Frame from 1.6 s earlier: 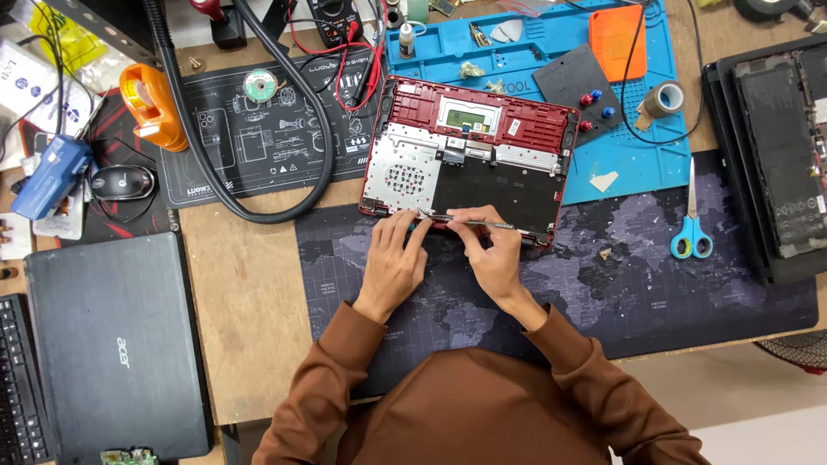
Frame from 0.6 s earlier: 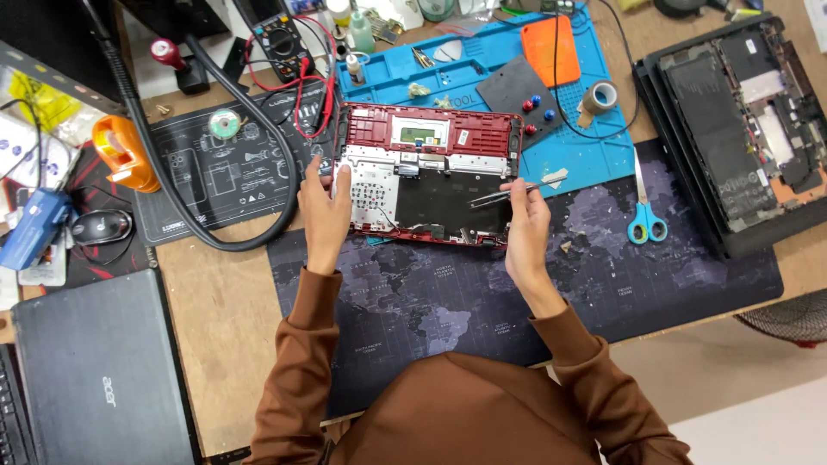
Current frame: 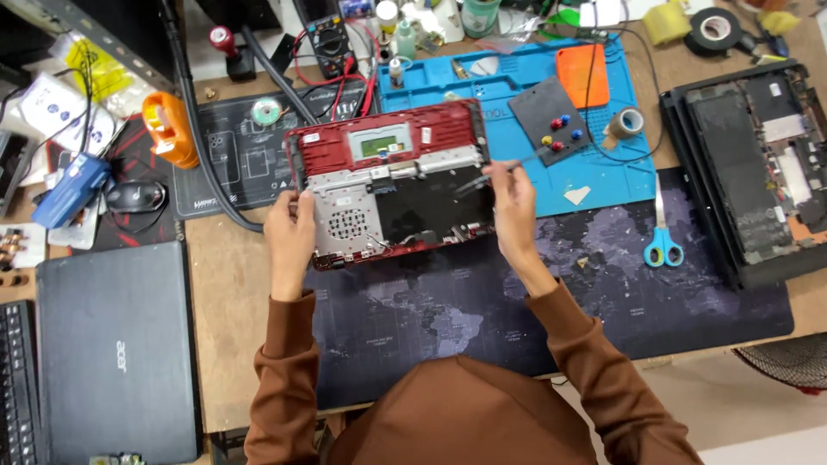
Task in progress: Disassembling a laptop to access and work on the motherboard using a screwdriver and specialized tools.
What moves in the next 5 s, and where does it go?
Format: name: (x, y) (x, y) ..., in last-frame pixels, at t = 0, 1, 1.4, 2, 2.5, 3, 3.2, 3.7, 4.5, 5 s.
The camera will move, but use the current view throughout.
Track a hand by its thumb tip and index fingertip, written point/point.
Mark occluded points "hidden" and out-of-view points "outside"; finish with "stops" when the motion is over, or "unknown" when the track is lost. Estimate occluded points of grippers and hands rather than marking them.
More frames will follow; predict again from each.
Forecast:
red laptop chassis: (393, 183) (358, 191) stops
metal tweezers: (501, 171) (486, 198) (486, 213) (485, 221) (483, 223) (479, 235) (477, 236) (479, 235) (475, 250) (474, 253)
left hand: (307, 196)/(307, 201) (410, 227)/(395, 226) (431, 238)/(425, 224) (432, 219)/(432, 219) (435, 227)/(435, 218) (436, 225)/(442, 228) (432, 221)/(444, 222) (442, 219)/(446, 218) stops
right hand: (497, 164)/(485, 173) (492, 191)/(484, 188) (473, 221)/(472, 213) (466, 225)/(463, 219) (466, 227)/(464, 223) (457, 233)/(456, 230) (457, 232)/(455, 230) (459, 233)/(459, 231) (453, 238)/(447, 235) (454, 240)/(446, 237)

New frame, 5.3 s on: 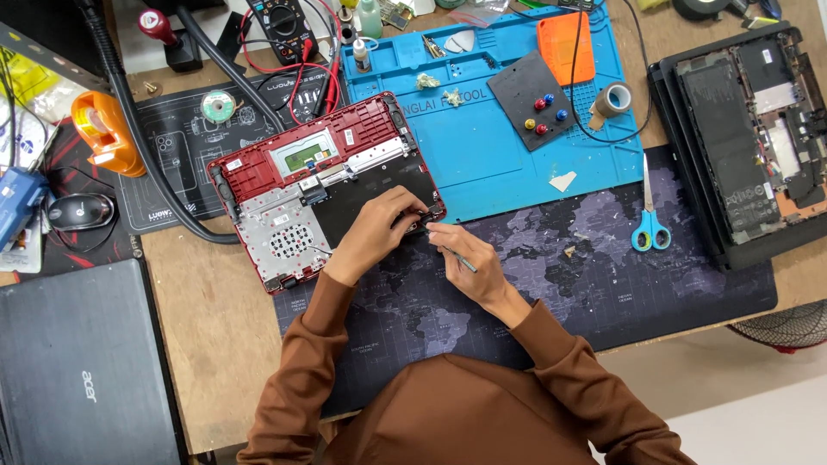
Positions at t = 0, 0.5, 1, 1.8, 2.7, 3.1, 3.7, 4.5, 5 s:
red laptop chassis: (327, 191) (327, 191) (327, 191) (327, 191) (327, 191) (332, 193) (328, 193) (347, 195) (386, 186)
metal tweezers: (455, 254) (464, 246) (465, 243) (492, 219) (517, 170) (528, 182) stops
left hand: (419, 216)/(423, 212) (418, 212)/(422, 208) (419, 206)/(424, 210) (428, 209)/(436, 198) (269, 202)/(279, 196) (241, 204)/(230, 189) (249, 204)/(229, 184) (272, 205)/(239, 175) (313, 177)/(287, 142)
right hand: (435, 240)/(423, 237) (445, 234)/(440, 232) (442, 230)/(440, 229) (484, 214)/(479, 210) (517, 189)/(518, 163) (440, 181)/(438, 166) (423, 178)/(422, 160) (446, 180)/(447, 174) (482, 189)/(486, 183)

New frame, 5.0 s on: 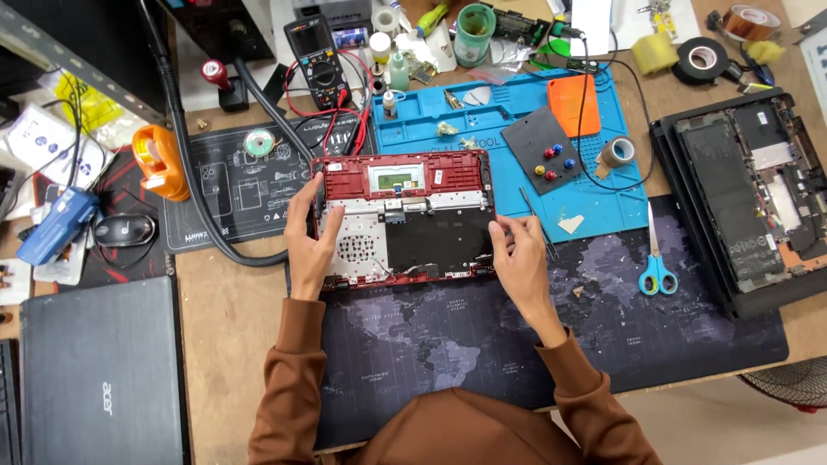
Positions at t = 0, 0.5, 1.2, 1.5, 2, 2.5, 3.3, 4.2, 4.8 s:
metal tweezers: (538, 222) (538, 222) (538, 222) (538, 222) (538, 222) (538, 222) (536, 223) (408, 56) hidden
left hand: (341, 206)/(320, 174) (344, 205)/(327, 177) (346, 204)/(330, 179) (345, 203)/(330, 177) (345, 203)/(330, 178) (344, 204)/(330, 178) (338, 202)/(328, 175) (301, 122)/(286, 106) (299, 118)/(288, 111)
right hand: (494, 226)/(499, 220) (498, 227)/(496, 217) (497, 229)/(497, 218) (496, 230)/(497, 217) (494, 231)/(496, 217) (505, 229)/(495, 216) (533, 241)/(546, 233) (408, 53)/(408, 47) outside

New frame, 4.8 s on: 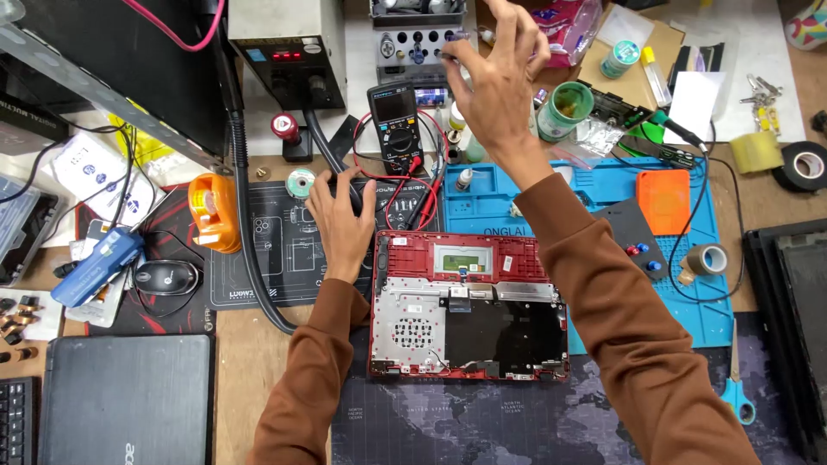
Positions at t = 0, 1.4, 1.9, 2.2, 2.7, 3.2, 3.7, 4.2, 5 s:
black screwdriver with blue cap: hidden (489, 44) (679, 261) (666, 298) (642, 320) (653, 320) (656, 322) (657, 320) (678, 315)
left hand: (370, 185)/(358, 173) (371, 184)/(358, 174) (372, 186)/(367, 177) (394, 203)/(385, 190) (572, 219)/(569, 215) (576, 196)/(579, 195) (570, 191)/(570, 190) (572, 191)/(572, 192) (556, 223)/(556, 230)
right hand: (449, 53)/(450, 50) (461, 41)/(466, 26) (688, 260)/(683, 256) (662, 292)/(659, 288) (634, 310)/(620, 298) (648, 312)/(631, 299) (654, 314)/(635, 299) (654, 312)/(634, 299) (680, 311)/(655, 304)

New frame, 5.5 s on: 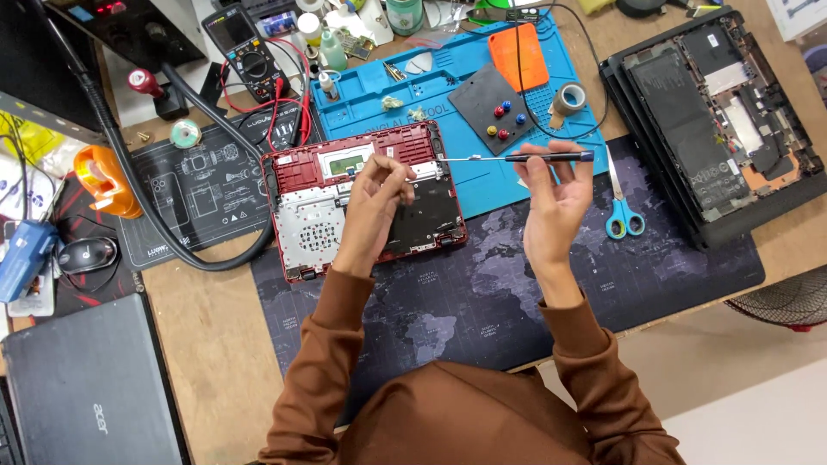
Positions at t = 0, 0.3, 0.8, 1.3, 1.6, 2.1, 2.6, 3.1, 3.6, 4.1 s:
black screwdriver with blue cap: (530, 158) (509, 178) (498, 189) (508, 187) (510, 186) (528, 177) (482, 207) stops
left hand: (401, 169)/(398, 170) (406, 194)/(407, 190) (398, 194)/(399, 194) (406, 195)/(407, 193) (409, 193)/(410, 191) (431, 202)/(427, 193) (444, 207)/(454, 194) (443, 211)/(456, 198) (449, 217)/(464, 212) (449, 219)/(461, 215)
right hand: (535, 157)/(552, 145) (520, 176)/(531, 168) (511, 186)/(522, 179) (522, 182)/(530, 177) (525, 183)/(534, 178) (534, 171)/(548, 160) (484, 210)/(496, 196) (473, 214)/(501, 200) (477, 211)/(503, 204) (479, 205)/(495, 199)

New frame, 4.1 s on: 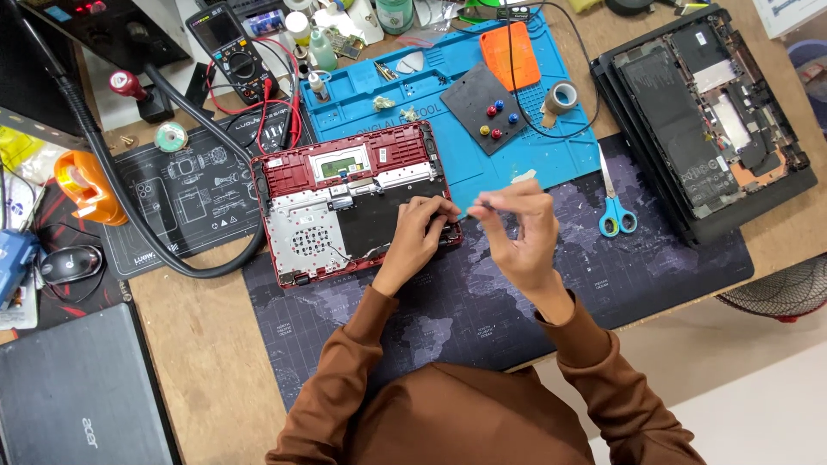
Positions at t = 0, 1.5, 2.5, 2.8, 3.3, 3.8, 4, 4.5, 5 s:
black screwdriver with blue cap: (479, 207) (474, 204) (487, 205) (485, 205) (487, 185) (444, 179) (405, 175) outside outside
left hand: (445, 220)/(458, 216) (447, 222)/(460, 217) (447, 221)/(459, 219) (447, 221)/(459, 219) (443, 222)/(452, 220) (427, 215)/(436, 219) (382, 202)/(391, 199) (210, 132)/(231, 129) (229, 130)/(250, 134)
right hand: (477, 207)/(494, 201) (478, 202)/(484, 198) (483, 204)/(503, 196) (472, 213)/(499, 196) (482, 193)/(499, 166) (446, 177)/(456, 147) (415, 168)/(412, 154) outside outside

